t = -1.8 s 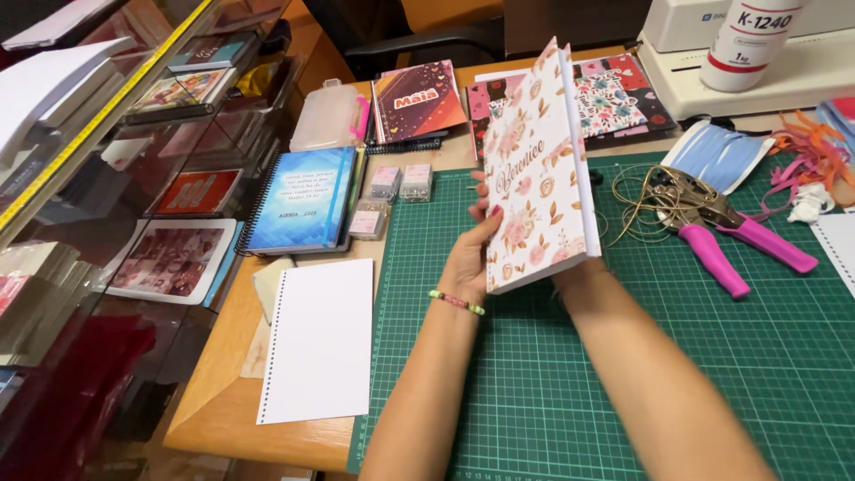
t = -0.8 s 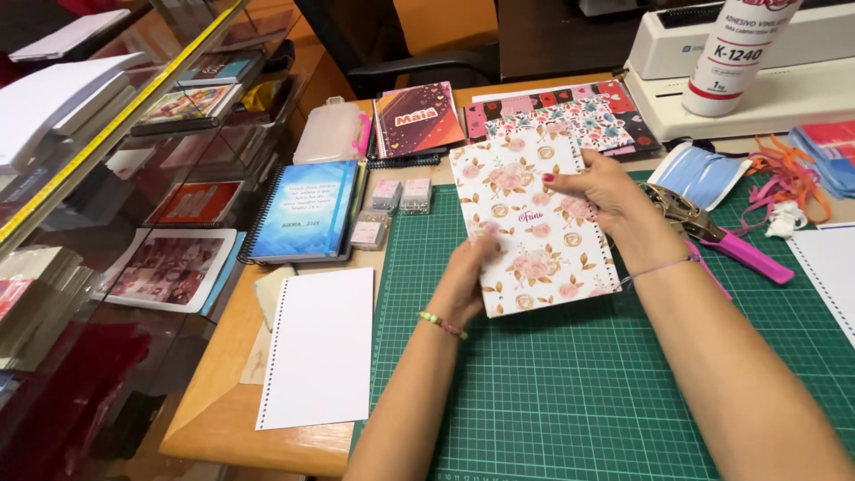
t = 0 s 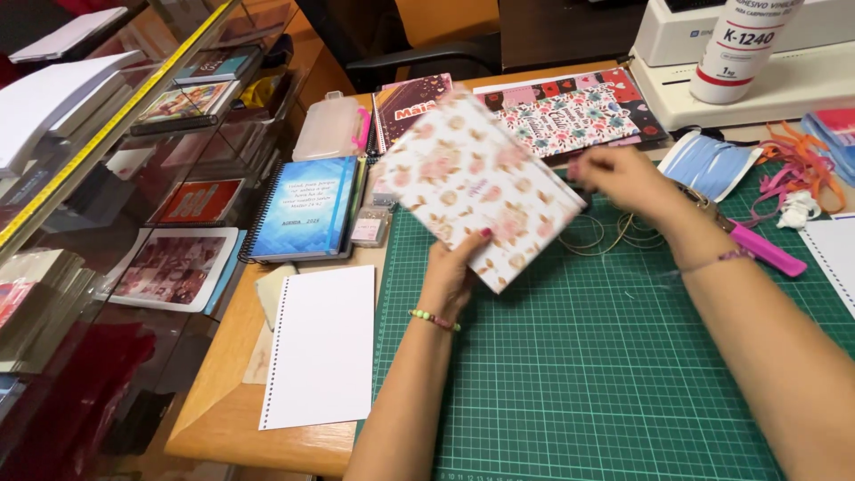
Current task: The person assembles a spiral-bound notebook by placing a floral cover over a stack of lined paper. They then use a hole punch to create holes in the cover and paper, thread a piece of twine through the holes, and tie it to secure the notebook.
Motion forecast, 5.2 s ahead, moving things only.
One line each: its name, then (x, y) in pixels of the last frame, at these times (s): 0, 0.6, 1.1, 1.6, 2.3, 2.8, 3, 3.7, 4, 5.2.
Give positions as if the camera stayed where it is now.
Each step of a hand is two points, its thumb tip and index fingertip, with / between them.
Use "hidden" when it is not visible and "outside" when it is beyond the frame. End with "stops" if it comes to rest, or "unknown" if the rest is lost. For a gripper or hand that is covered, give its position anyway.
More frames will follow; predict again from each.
white notebook with pink floral cover: (481, 190) (421, 199) (420, 198) (425, 192) (425, 183) (448, 157) (444, 159) (431, 153) stops
thin gold twine: (621, 230) (644, 211) (625, 211) (606, 218) (611, 215) (620, 211) (631, 208) (621, 213) stops
left hand: (492, 226)/(484, 227) (454, 222)/(446, 226) (459, 223)/(449, 226) (462, 220)/(450, 221) (465, 212)/(451, 212) (505, 231)/(467, 202) (499, 224)/(456, 202) (494, 228)/(455, 205) stops
right hand: (570, 173)/(567, 175) (569, 238)/(571, 236) (499, 247)/(505, 227) (491, 247)/(495, 239) (488, 244)/(493, 230) (501, 232)/(509, 211) (496, 234)/(504, 211) (497, 234)/(494, 212) stops

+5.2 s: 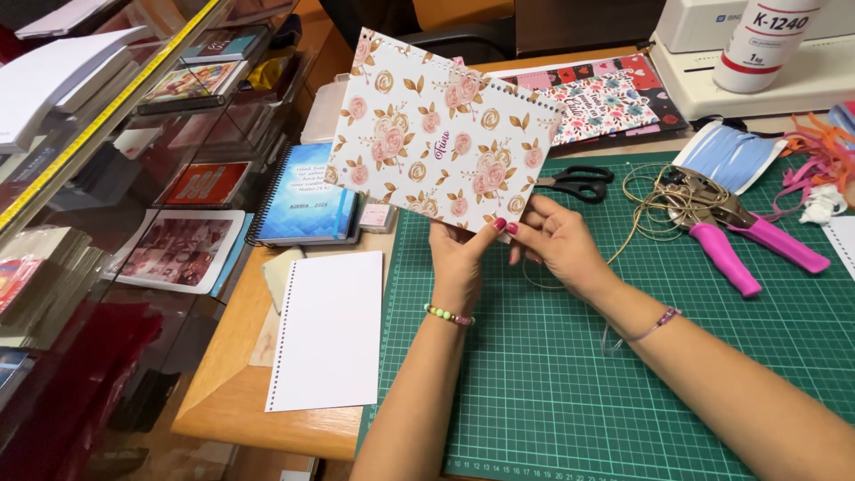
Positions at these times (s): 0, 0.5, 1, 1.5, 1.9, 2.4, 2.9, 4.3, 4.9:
white notebook with pink floral cover: (444, 136) (448, 124) (446, 120) (541, 180) (619, 235) (621, 209) (576, 254) (562, 264) (564, 267)
thin gold twine: (661, 204) (660, 205) (659, 208) (688, 191) (676, 188) (660, 184) (642, 180) (652, 193) (654, 193)
left hand: (504, 220)/(463, 192) (511, 220)/(488, 212) (495, 214)/(453, 192) (521, 287)/(499, 241) (515, 305)/(523, 256) (486, 266)/(501, 224) (467, 228)/(517, 209) (457, 247)/(470, 243) (462, 244)/(470, 242)
right hand: (507, 225)/(504, 200) (511, 225)/(514, 195) (527, 237)/(522, 241) (601, 210)/(586, 205) (598, 177)/(597, 189) (622, 164)/(602, 166) (650, 210)/(632, 204) (652, 251)/(636, 228) (686, 258)/(660, 219)

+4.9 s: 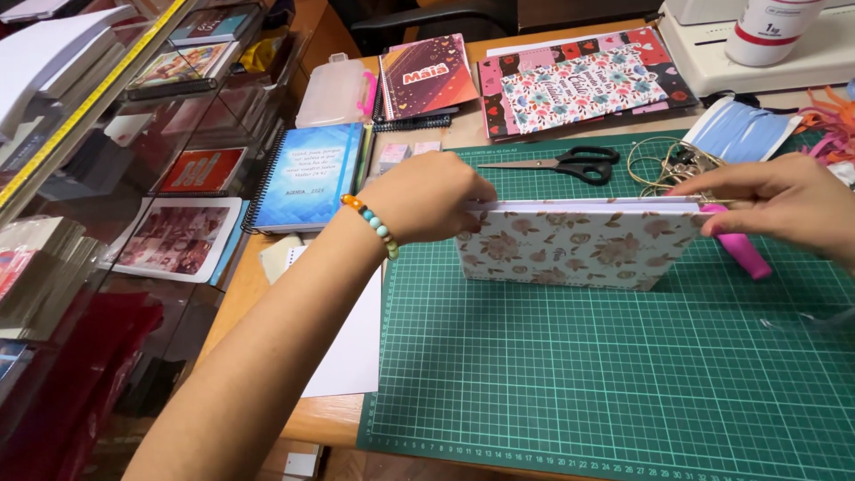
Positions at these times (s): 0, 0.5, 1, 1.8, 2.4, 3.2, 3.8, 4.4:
white notebook with pink floral cover: (574, 243) (580, 240) (590, 251) (591, 252) (587, 249) (586, 232) (578, 222) (580, 217)
thin gold twine: (669, 164) (675, 165) (677, 197) (665, 180) (673, 175) (666, 163) (659, 157) (663, 153)
left hand: (469, 221)/(477, 219) (469, 216)/(469, 216) (481, 232)/(481, 220) (476, 226)/(474, 223) (472, 217)/(471, 220) (487, 217)/(501, 194) (481, 208)/(473, 189) (483, 214)/(479, 187)
right hand: (700, 232)/(674, 193) (758, 208)/(747, 205) (555, 215)/(534, 232) (604, 159)/(590, 171) (733, 245)/(724, 229) (703, 219)/(705, 192) (694, 200)/(689, 178) (693, 192)/(710, 213)

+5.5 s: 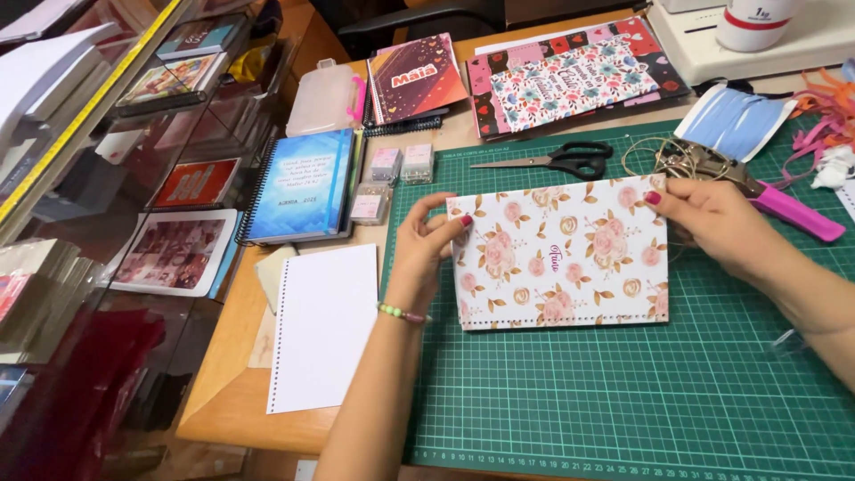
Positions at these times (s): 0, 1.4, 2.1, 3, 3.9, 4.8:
thin gold twine: (671, 160) (658, 170) (657, 171) (657, 166) stops
left hand: (469, 224)/(454, 200) (456, 216)/(451, 208) (447, 216)/(445, 205) (457, 219)/(445, 202) (460, 244)/(452, 227) (440, 242)/(450, 204)
right hand: (653, 201)/(637, 212) (458, 216)/(457, 212) (450, 209)/(453, 211) (482, 215)/(483, 198) (610, 255)/(616, 213) (614, 228)/(610, 217)

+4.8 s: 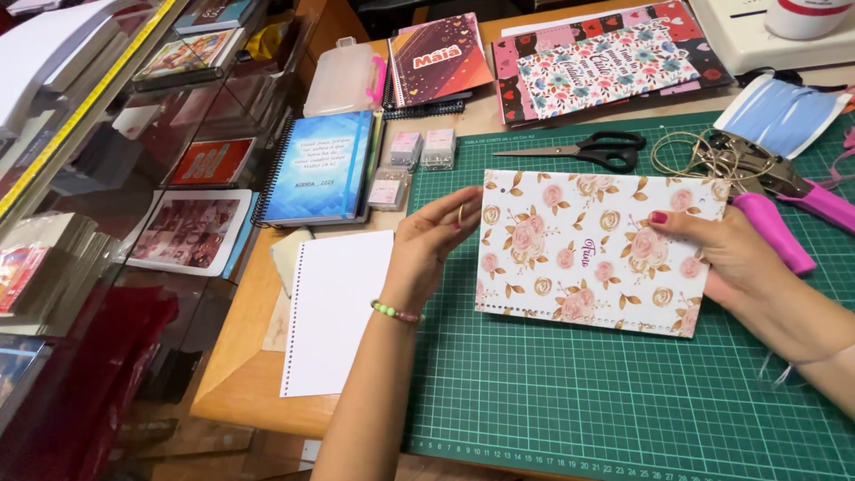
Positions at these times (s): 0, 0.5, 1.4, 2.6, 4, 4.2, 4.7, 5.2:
white notebook with pink floral cover: (596, 251) (593, 254) (584, 257) (580, 256) (574, 265) stops
thin gold twine: (697, 158) (700, 158) (699, 163) (697, 158) (692, 162) (693, 161) (695, 162) (713, 139)
left hand: (462, 232)/(474, 192) (470, 200)/(477, 180) (486, 194)/(476, 186) (485, 206)/(446, 189) (481, 209)/(486, 217) stops
right hand: (648, 223)/(643, 212) (647, 228)/(636, 204) (630, 230)/(625, 215) (650, 204)/(650, 159) (496, 207)/(500, 204) (495, 208)/(499, 206) (495, 208)/(501, 206) (480, 177)/(433, 175)

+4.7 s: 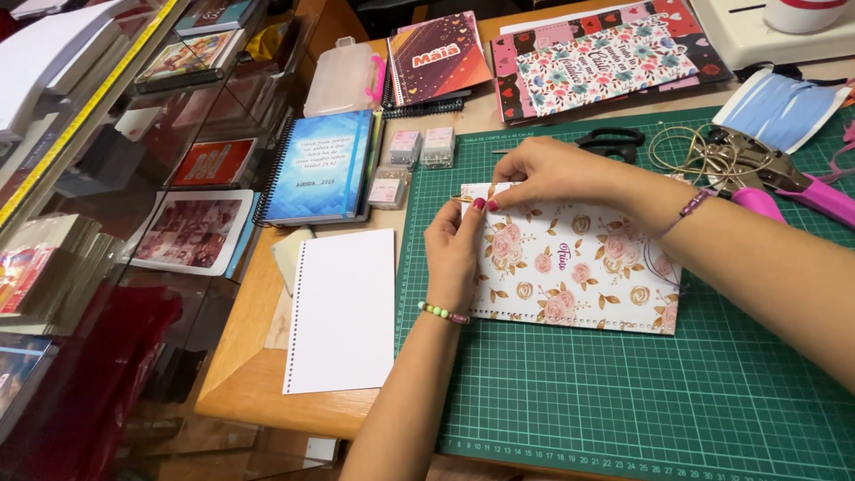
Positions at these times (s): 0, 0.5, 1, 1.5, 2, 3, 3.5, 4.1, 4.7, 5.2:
white notebook with pink floral cover: (572, 255) (573, 255) (573, 255) (574, 254) (568, 249) (559, 243) (555, 217) stops
thin gold twine: (693, 156) (712, 133) (460, 197) (466, 203) (694, 169) (684, 180) (699, 204) (679, 188) (685, 194) (689, 186)
left hand: (478, 202)/(482, 212) (479, 204)/(482, 212) (481, 201)/(482, 201) (476, 203)/(480, 200) (467, 209)/(471, 202) (462, 208)/(462, 199) (448, 209)/(449, 199) (453, 217)/(447, 201) (455, 218)/(453, 203) (459, 212)/(455, 195)
right hand: (495, 204)/(501, 202) (479, 173)/(434, 172) (464, 196)/(456, 197) (492, 199)/(491, 200) (603, 171)/(595, 178) (674, 195)/(666, 189) (672, 167)/(665, 163) (685, 154)/(654, 167) (678, 155)/(669, 162) (669, 154)/(675, 165)

